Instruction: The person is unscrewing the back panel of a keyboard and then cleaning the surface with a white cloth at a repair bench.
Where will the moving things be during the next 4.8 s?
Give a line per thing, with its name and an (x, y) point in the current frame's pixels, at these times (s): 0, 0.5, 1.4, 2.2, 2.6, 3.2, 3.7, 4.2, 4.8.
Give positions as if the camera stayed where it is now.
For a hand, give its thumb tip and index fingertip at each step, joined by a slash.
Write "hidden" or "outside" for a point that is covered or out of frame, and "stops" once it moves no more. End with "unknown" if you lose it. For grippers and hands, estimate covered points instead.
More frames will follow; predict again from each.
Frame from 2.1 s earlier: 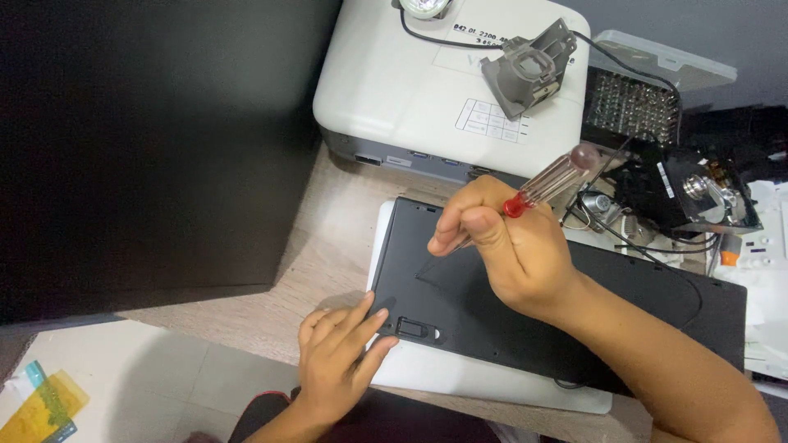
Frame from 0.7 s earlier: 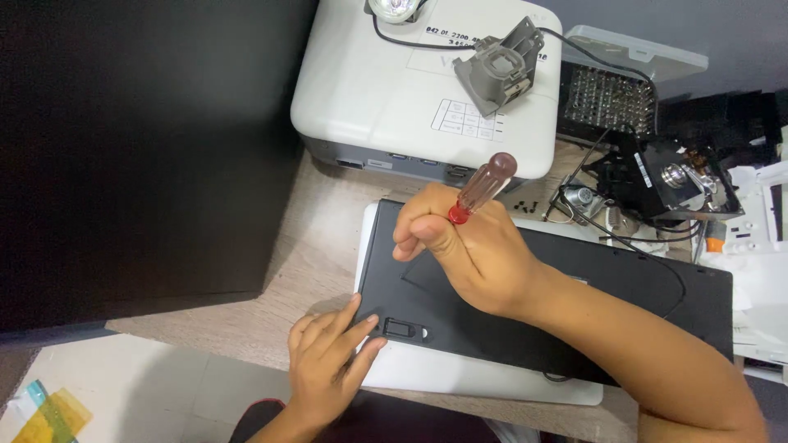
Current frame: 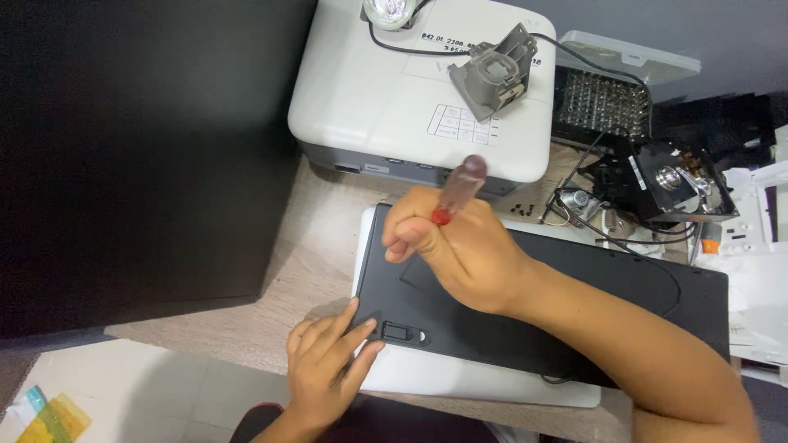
screwdriver with clear red handle: (442, 215) (384, 248) hidden hidden hidden (474, 236) (462, 218) (461, 223) (460, 228)
left hand: (380, 342)/(373, 326) (311, 295)/(285, 240) (448, 222)/(466, 183) (497, 253)/(497, 220) (500, 226)/(484, 198) (513, 284)/(438, 228) (509, 250)/(485, 212) (473, 226)/(534, 221) (498, 270)/(475, 221)
right hand: (413, 224)/(391, 245) (359, 275)/(357, 298) (402, 275)/(399, 212) (446, 283)/(499, 183) (461, 247)/(516, 180) (444, 251)/(482, 190) (451, 264)/(519, 140) (465, 256)/(529, 159) (481, 267)/(509, 182)

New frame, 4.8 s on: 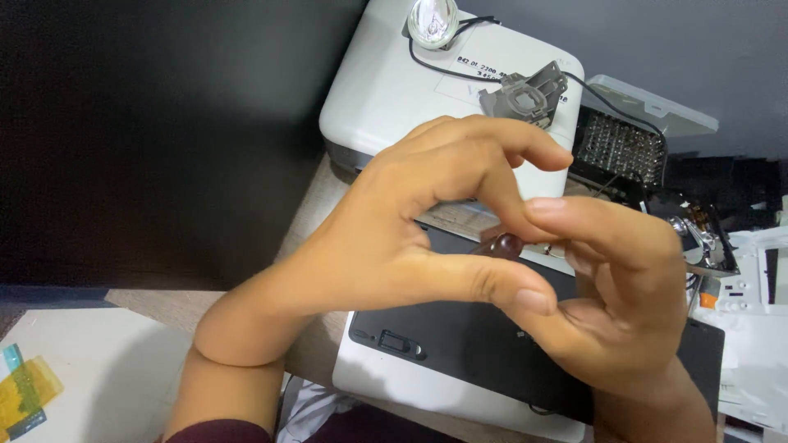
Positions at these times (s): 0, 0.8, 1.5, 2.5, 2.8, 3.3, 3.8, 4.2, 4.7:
screwdriver with clear red handle: (500, 247) (515, 236) (531, 235) (519, 224) (524, 247) (527, 234) (520, 228) (514, 222) (534, 228)
left hand: (541, 293)/(522, 243) (544, 275)/(529, 232) (558, 276)/(534, 241) (560, 271)/(555, 209) (546, 221)/(590, 224) (556, 277)/(545, 222) (533, 231)/(563, 232) (551, 267)/(518, 219) (534, 237)/(537, 237)
right hand: (509, 288)/(550, 210) (491, 277)/(543, 206) (500, 260)/(556, 199) (508, 262)/(555, 189) (527, 260)/(582, 143) (502, 266)/(545, 195) (505, 267)/(521, 191) (497, 263)/(536, 185) (481, 272)/(529, 178)

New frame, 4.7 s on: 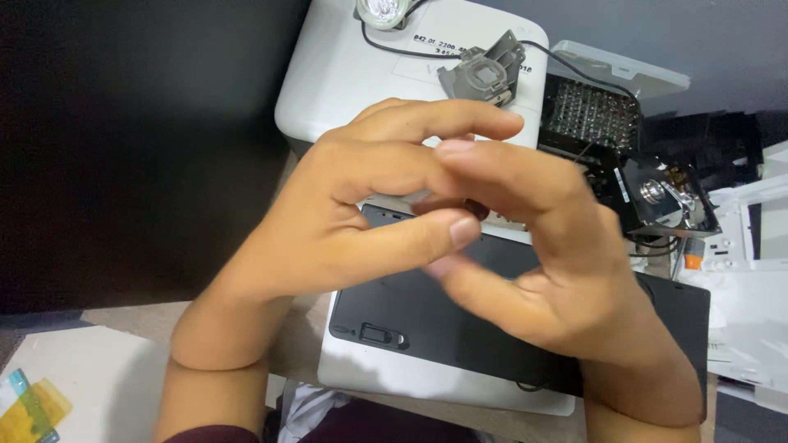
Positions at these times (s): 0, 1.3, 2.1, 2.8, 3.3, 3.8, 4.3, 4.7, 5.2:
screwdriver with clear red handle: (473, 210) outside (679, 371) outside outside (702, 365) hidden hidden hidden
black keyboard: (505, 330) (505, 330) (483, 303) (488, 306) (481, 309) (475, 304) stops
left hand: (469, 220)/(476, 220) (417, 270)/(429, 222) (322, 266)/(310, 216) (425, 350)/(435, 292) (469, 384)/(498, 335) (463, 383)/(494, 333) (463, 380)/(492, 332) (460, 377)/(491, 331) (463, 388)/(492, 339)
right hand: (431, 260)/(463, 159) outside/(740, 415) (676, 398)/(684, 365) unknown

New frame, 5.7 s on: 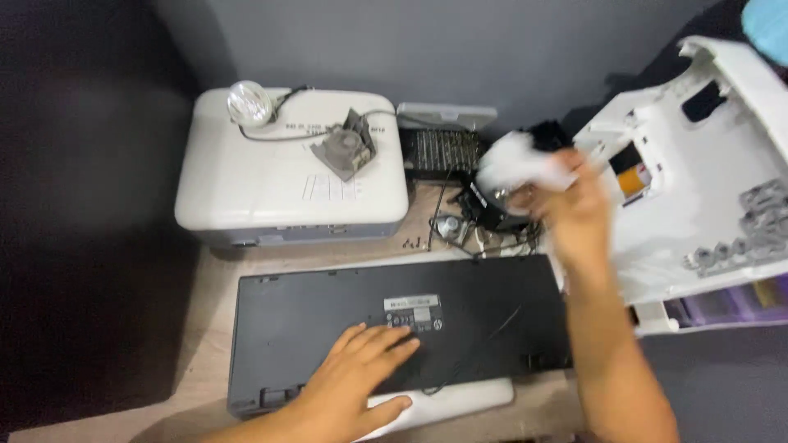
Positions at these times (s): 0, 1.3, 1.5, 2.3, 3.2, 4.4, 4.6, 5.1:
small white cloth: (522, 165) (387, 303) (397, 296) (368, 272) (349, 289) (236, 334) (227, 294) (212, 334)
left hand: (404, 397)/(414, 342) (386, 313)/(385, 313) (388, 322)/(390, 305) outside/(438, 368) (420, 442)/(444, 375) (438, 415)/(463, 387) (432, 403)/(455, 382) (433, 392)/(457, 377)
right hand: (538, 192)/(549, 171) (407, 308)/(397, 304) (406, 312)/(404, 284) (383, 301)/(371, 299) (369, 317)/(367, 324) (246, 347)/(259, 340) (235, 317)/(238, 312) (233, 302)/(238, 300)

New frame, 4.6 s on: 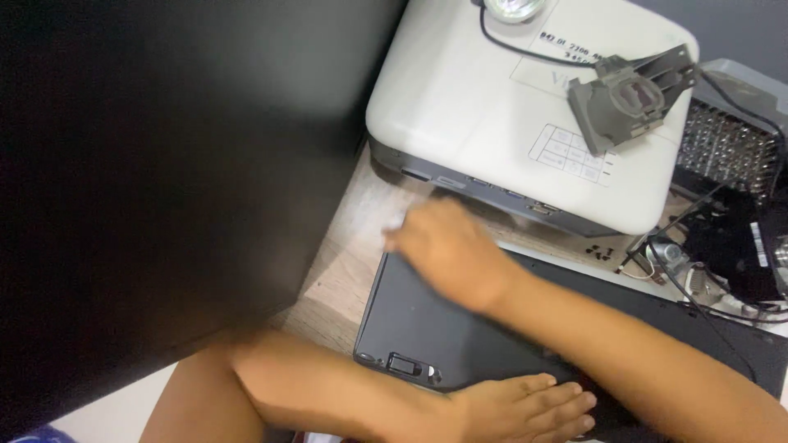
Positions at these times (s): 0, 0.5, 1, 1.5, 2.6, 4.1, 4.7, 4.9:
small white cloth: (395, 229) (377, 275) (354, 332) (398, 228) (485, 253) (451, 259) stops
left hand: (546, 428)/(586, 425) (548, 415)/(588, 419) (533, 408)/(583, 416) (534, 409)/(581, 412) (528, 424)/(582, 416) (535, 431)/(586, 420) stops
right hand: (390, 254)/(393, 249) (393, 236)/(396, 234) (366, 364)/(349, 347) (394, 324)/(389, 245) (482, 333)/(472, 269) (455, 316)/(443, 270) stops

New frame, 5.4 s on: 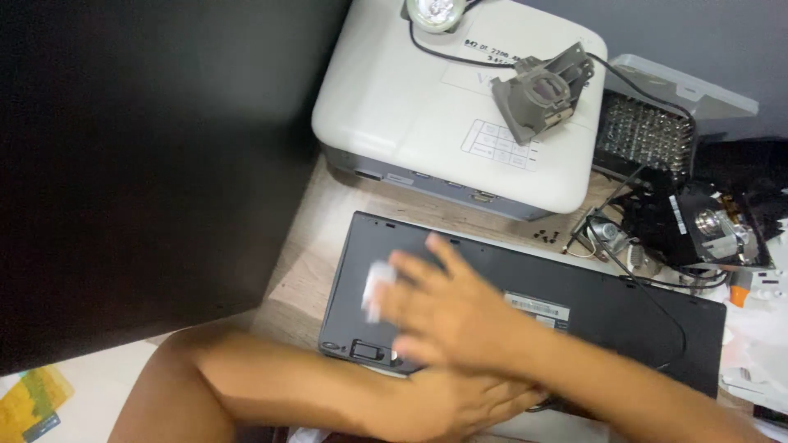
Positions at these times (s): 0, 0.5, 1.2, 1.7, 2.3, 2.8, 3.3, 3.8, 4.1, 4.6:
small white cloth: (378, 290) (454, 282) (552, 271) (557, 267) (553, 273) (526, 327) (515, 276) (536, 263) (519, 318) (509, 332)
left hand: (479, 375)/(508, 341) (497, 427)/(548, 396) (505, 420)/(549, 396) (514, 423)/(560, 407) (514, 426)/(555, 410) (505, 431)/(554, 406) outside/(556, 404) outside/(559, 399) outside/(557, 400) outside/(544, 405)
right hand: (395, 325)/(376, 279) (355, 301)/(346, 241) (547, 301)/(543, 274) (562, 293)/(549, 272) (557, 297)/(542, 274) (546, 353)/(522, 334) (514, 328)/(506, 284) (523, 324)/(524, 270) (549, 339)/(526, 323) (530, 366)/(504, 335)

